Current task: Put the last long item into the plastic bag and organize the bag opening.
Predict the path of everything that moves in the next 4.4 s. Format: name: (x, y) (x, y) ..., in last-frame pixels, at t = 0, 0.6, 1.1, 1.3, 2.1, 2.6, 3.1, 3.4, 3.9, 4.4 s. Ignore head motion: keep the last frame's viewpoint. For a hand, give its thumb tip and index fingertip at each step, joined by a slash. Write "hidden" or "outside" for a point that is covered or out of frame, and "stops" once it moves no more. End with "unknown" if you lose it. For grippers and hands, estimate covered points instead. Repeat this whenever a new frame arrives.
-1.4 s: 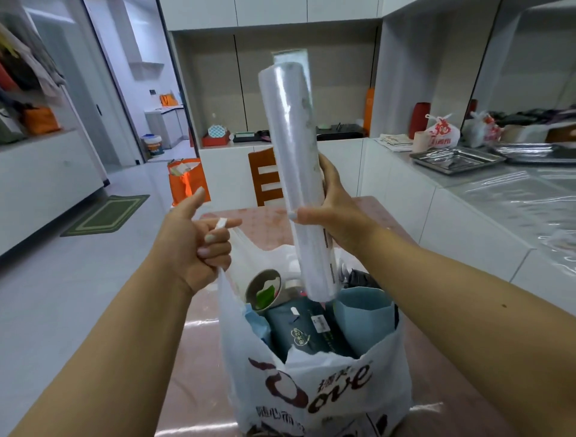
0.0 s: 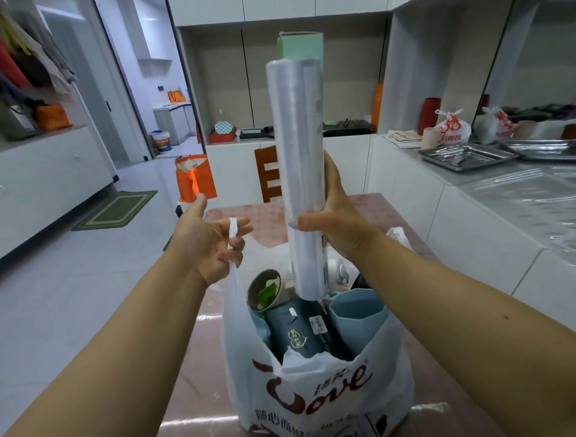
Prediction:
plastic wrap roll with long green box: (301, 171) (282, 208) (286, 222) (277, 212) (300, 276) (307, 271) (317, 194) (322, 208) (310, 209) (304, 216)
white Dove plastic bag: (317, 363) (312, 355) (312, 355) (311, 355) (311, 354) (310, 348) (320, 254) (320, 260) (327, 263) (328, 259)
left hand: (204, 196)/(249, 220) (194, 180)/(239, 195) (186, 188)/(230, 200) (186, 190)/(234, 206) (198, 182)/(246, 214) (219, 188)/(248, 219) (224, 103)/(259, 134) (269, 160)/(279, 177) (373, 205)/(366, 181) (366, 219)/(358, 209)
right hand: (283, 219)/(306, 152) (301, 257)/(281, 183) (314, 268)/(275, 205) (307, 267)/(271, 200) (321, 305)/(283, 245) (406, 230)/(403, 211) (416, 124)/(410, 97) (384, 172)/(378, 171) (401, 141)/(386, 160) (368, 134)/(354, 156)

